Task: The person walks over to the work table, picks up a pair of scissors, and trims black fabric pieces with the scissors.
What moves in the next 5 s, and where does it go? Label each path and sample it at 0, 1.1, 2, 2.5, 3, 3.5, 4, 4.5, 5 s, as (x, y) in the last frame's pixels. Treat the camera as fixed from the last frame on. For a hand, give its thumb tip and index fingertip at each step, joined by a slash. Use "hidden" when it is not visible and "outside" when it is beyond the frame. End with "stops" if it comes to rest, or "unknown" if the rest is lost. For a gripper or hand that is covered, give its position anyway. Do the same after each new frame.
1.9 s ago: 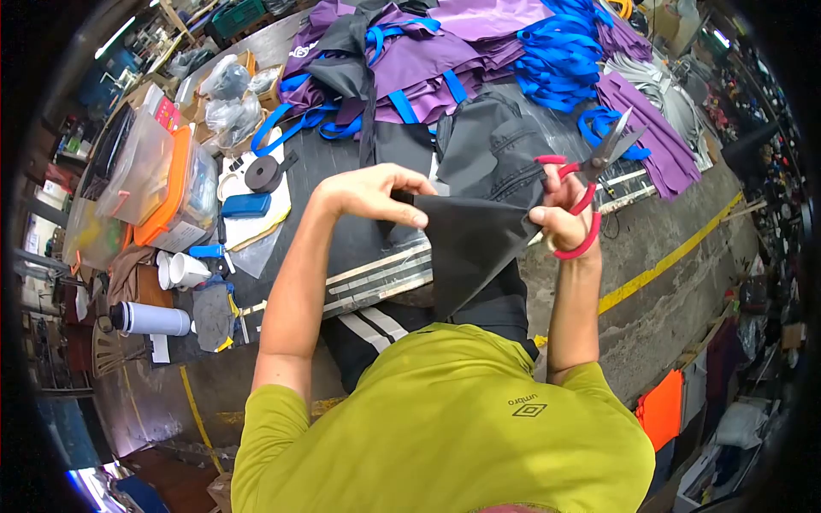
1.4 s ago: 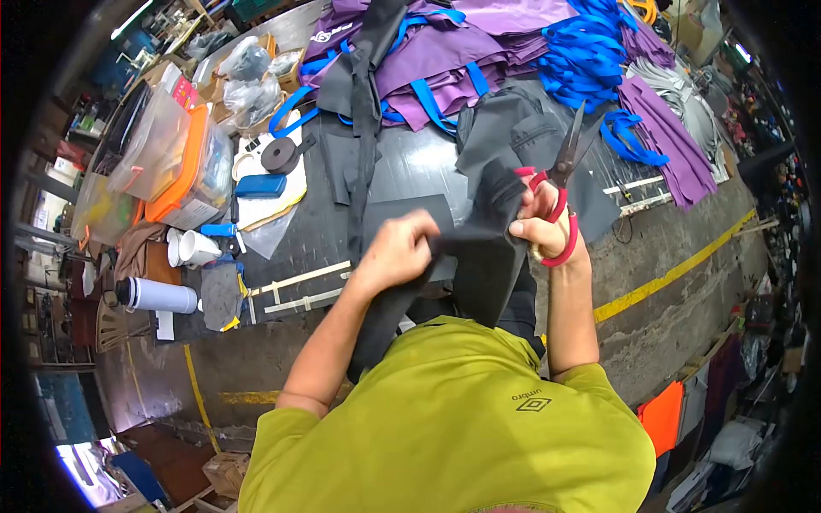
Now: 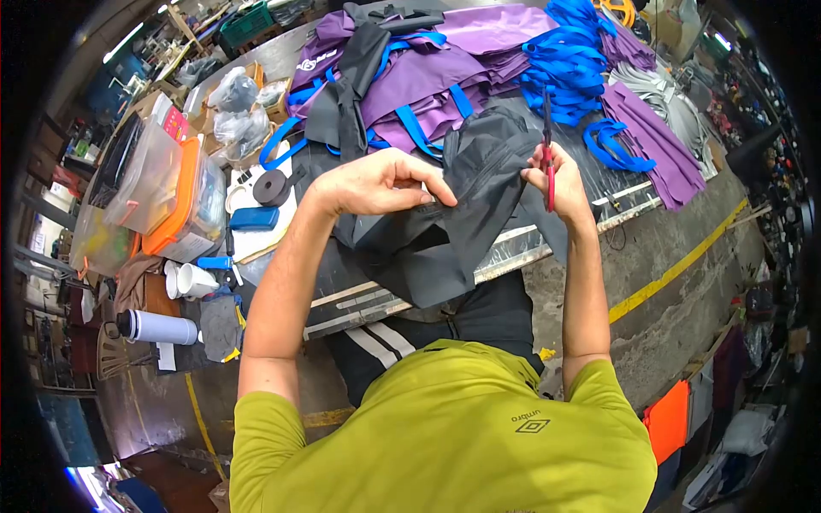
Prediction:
red-handled scissors: (548, 154) (471, 278) (463, 274) (462, 278) (491, 277) (524, 220) (522, 112) (542, 170) (544, 177)
black fabric panel: (485, 199) (476, 240) (483, 256) (486, 255) (465, 261) (481, 278) (496, 164) (493, 149) (493, 149)
black fabric panel: (391, 231) (392, 243) (399, 253) (397, 256) (391, 258) (408, 248) (393, 212) (435, 213) (463, 200)
left hand: (426, 205)/(453, 203) (429, 219)/(454, 196) (435, 247)/(462, 222) (430, 252)/(459, 221) (427, 257)/(455, 233) (433, 237)/(460, 225) (421, 164)/(437, 133) (376, 186)/(376, 161) (462, 242)/(454, 223)
right hand: (523, 171)/(532, 158) (461, 285)/(473, 303) (452, 287)/(459, 296) (456, 297)/(461, 304) (463, 300)/(491, 296) (493, 256)/(495, 217) (502, 129)/(517, 118) (505, 168)/(519, 167) (511, 176)/(523, 177)

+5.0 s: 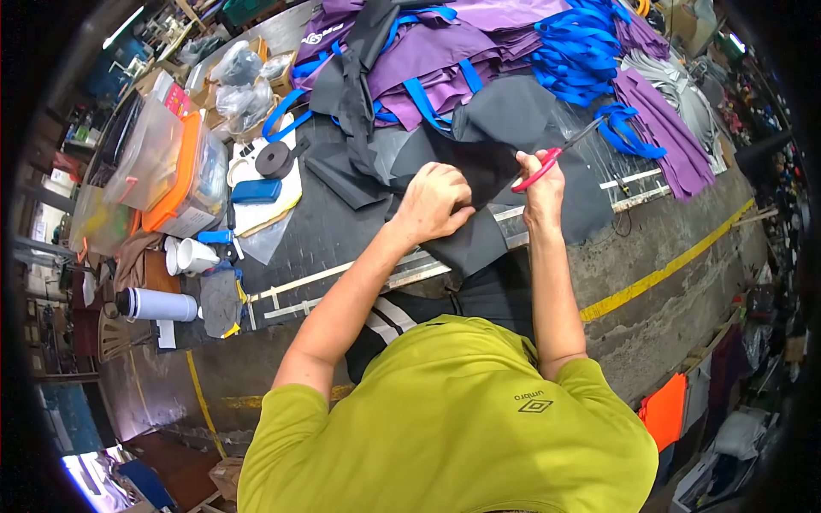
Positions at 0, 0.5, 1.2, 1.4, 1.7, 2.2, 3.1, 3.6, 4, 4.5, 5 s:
red-handled scissors: (555, 154) (488, 214) (455, 252) (454, 251) (455, 254) (456, 256) (520, 173) (562, 91) (518, 186) (571, 183) (550, 155)
black fabric panel: (472, 173) (436, 203) (445, 228) (452, 232) (453, 238) (465, 239) (461, 214) (518, 128) (514, 122) stops
black fabric panel: hidden (380, 250) (361, 245) (361, 246) (368, 250) (380, 257) (370, 261) (388, 274) (426, 243) (475, 265) (458, 239)
left hand: (469, 215)/(462, 196) (405, 194)/(425, 177) (420, 216)/(445, 181) (423, 219)/(448, 184) (426, 226)/(451, 188) (434, 241)/(463, 198) (404, 236)/(433, 189) (425, 237)/(437, 202) (471, 182)/(477, 149) (419, 274)/(430, 256) (416, 226)/(443, 206)
right hand: (521, 151)/(534, 152) (475, 227)/(480, 238) (444, 261)/(453, 282) (442, 262)/(452, 278) (442, 266)/(454, 283) (441, 272)/(448, 279) (489, 201)/(482, 179) (535, 91)/(554, 95) (469, 194)/(490, 182) (528, 197)/(543, 185) (512, 166)/(526, 163)

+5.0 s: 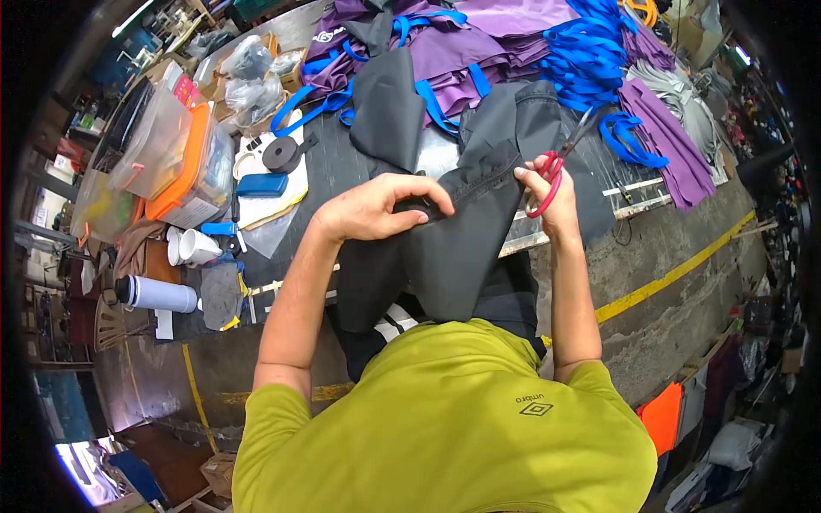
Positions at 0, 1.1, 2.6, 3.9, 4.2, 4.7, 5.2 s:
red-handled scissors: (557, 159) (460, 262) (456, 260) (572, 112) (588, 88) (547, 160) (525, 162)
black fabric panel: (464, 237) (428, 218) (460, 220) (499, 150) (519, 138) stops
black fabric panel: (369, 276) (378, 248) (393, 263) (378, 251) (385, 253) (458, 212) (422, 250)
left hand: (425, 223)/(452, 204) (415, 206)/(442, 176) (437, 236)/(468, 204) (379, 222)/(404, 175) (395, 203)/(404, 157) (447, 164)/(462, 159) (405, 212)/(387, 217)
right hand: (519, 169)/(533, 166) (450, 273)/(462, 294) (446, 276)/(455, 288) (529, 117)/(548, 113) (561, 81)/(585, 92) (499, 162)/(523, 156) (490, 174)/(505, 166)

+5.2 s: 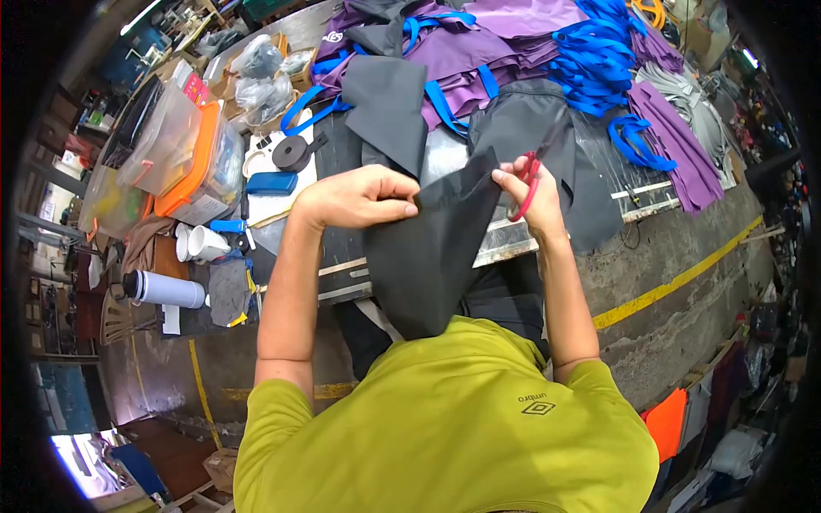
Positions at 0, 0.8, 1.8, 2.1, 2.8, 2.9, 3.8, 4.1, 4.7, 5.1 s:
red-handled scissors: (534, 164) (463, 265) (465, 252) (466, 256) (483, 257) (506, 243) (575, 89) (418, 207) (352, 250) (406, 204)
black fabric panel: (430, 250) (469, 241) (468, 229) (475, 225) (473, 233) (474, 234) (538, 129) (548, 124) stops
black fabric panel: hidden (410, 252) (415, 256) (415, 255) (412, 258) (411, 258) (391, 241) (391, 241) (386, 221) (373, 225)
left hand: (413, 212)/(395, 217) (419, 204)/(447, 187) (439, 218)/(471, 186) (441, 221)/(474, 186) (437, 233)/(469, 202) (435, 235)/(469, 204) (558, 486)/outside (575, 490)/outside outside (245, 360)/(314, 309)
right hand: (498, 175)/(513, 168) (456, 274)/(464, 294) (452, 262)/(465, 280) (452, 268)/(463, 282) (463, 284)/(474, 277) (474, 252)/(485, 248) (559, 90)/(579, 93) (400, 224)/(425, 193) (361, 268)/(365, 236) (386, 239)/(372, 211)

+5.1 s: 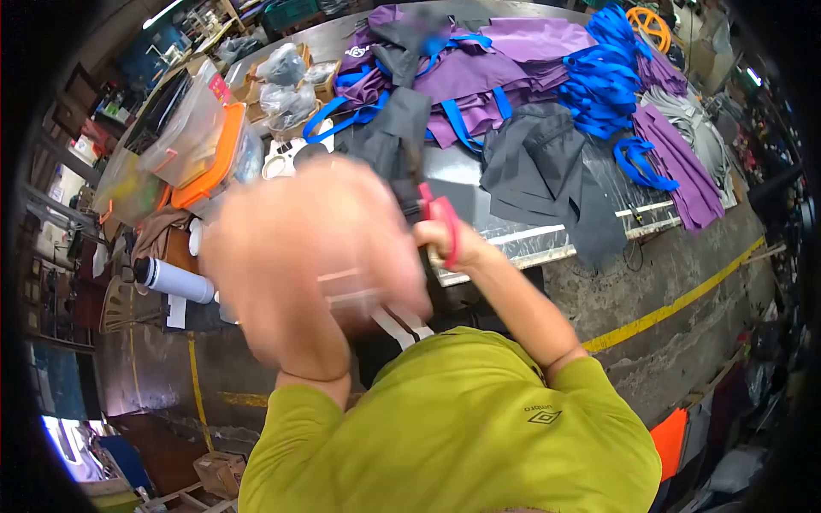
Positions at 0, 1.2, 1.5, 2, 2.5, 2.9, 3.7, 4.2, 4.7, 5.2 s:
red-handled scissors: (427, 209) (555, 159) (554, 158) (521, 238) (483, 256) (481, 255) (477, 267) (544, 219) (583, 143) (572, 127)
black fabric panel: (410, 212) (521, 216) (526, 211) (485, 227) (490, 229) (493, 232) (505, 235) (490, 242) (520, 193) (554, 135)
black fabric panel: hidden (430, 260) (428, 254) (420, 249) (423, 255) (428, 262) (438, 274) (422, 280) (440, 262) (448, 237)
left hand: (335, 266)/(414, 217) (455, 189)/(480, 180) (466, 212)/(481, 207) (445, 197)/(472, 173) (451, 211)/(482, 186) (455, 218)/(487, 192) (462, 236)/(491, 207) (444, 242)/(474, 216) (431, 224)/(459, 193) (468, 185)/(479, 155)
right hand: (408, 240)/(394, 214) (540, 174)/(539, 167) (538, 171)/(539, 166) (518, 247)/(513, 260) (474, 262)/(480, 282) (471, 262)/(477, 278) (464, 277)/(470, 289) (509, 227)/(523, 227) (548, 148)/(560, 143) (539, 128)/(551, 132)

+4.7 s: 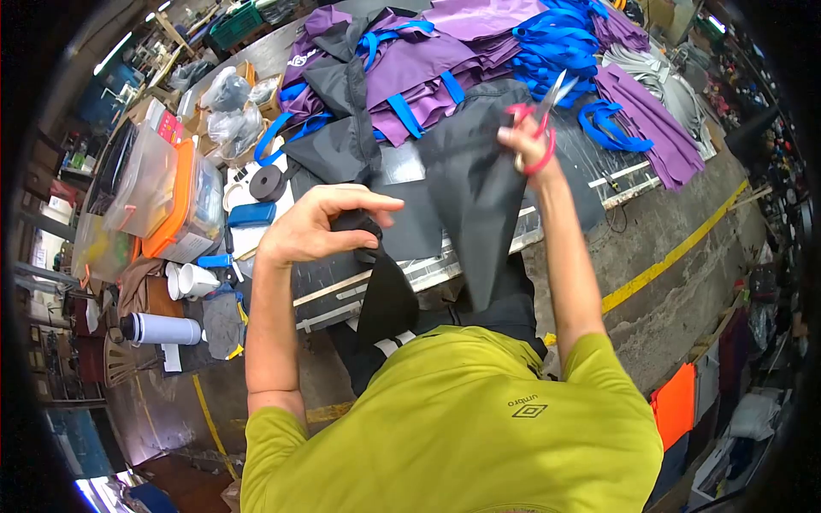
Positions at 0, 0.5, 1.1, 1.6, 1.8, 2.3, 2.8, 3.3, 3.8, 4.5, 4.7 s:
red-handled scissors: (539, 121) (524, 105) (563, 175) (550, 152) (552, 140) (533, 179) (454, 268) stops
black fabric panel: (477, 186) (494, 153) stops
black fabric panel: (385, 292) (397, 259) (475, 212) (474, 204) (474, 207) (435, 250) (424, 240) (429, 226) (434, 230) (438, 236) (443, 242)
left hand: (377, 246)/(400, 208) (413, 194)/(421, 159) (422, 219)/(417, 215) (380, 229)/(399, 175) (385, 213)/(426, 190) (394, 220)/(422, 192) (398, 219)/(423, 182) (409, 226)/(435, 189) (417, 235)/(443, 198) (422, 241)/(448, 202) (426, 250)/(452, 211)
right hand: (501, 132)/(514, 124) (486, 113)/(501, 114) (510, 190)/(537, 178) (505, 161)/(530, 157) (507, 149)/(530, 147) (496, 187)/(508, 185) (448, 281)/(460, 298) (439, 276)/(457, 292) (439, 279)/(453, 288) stops

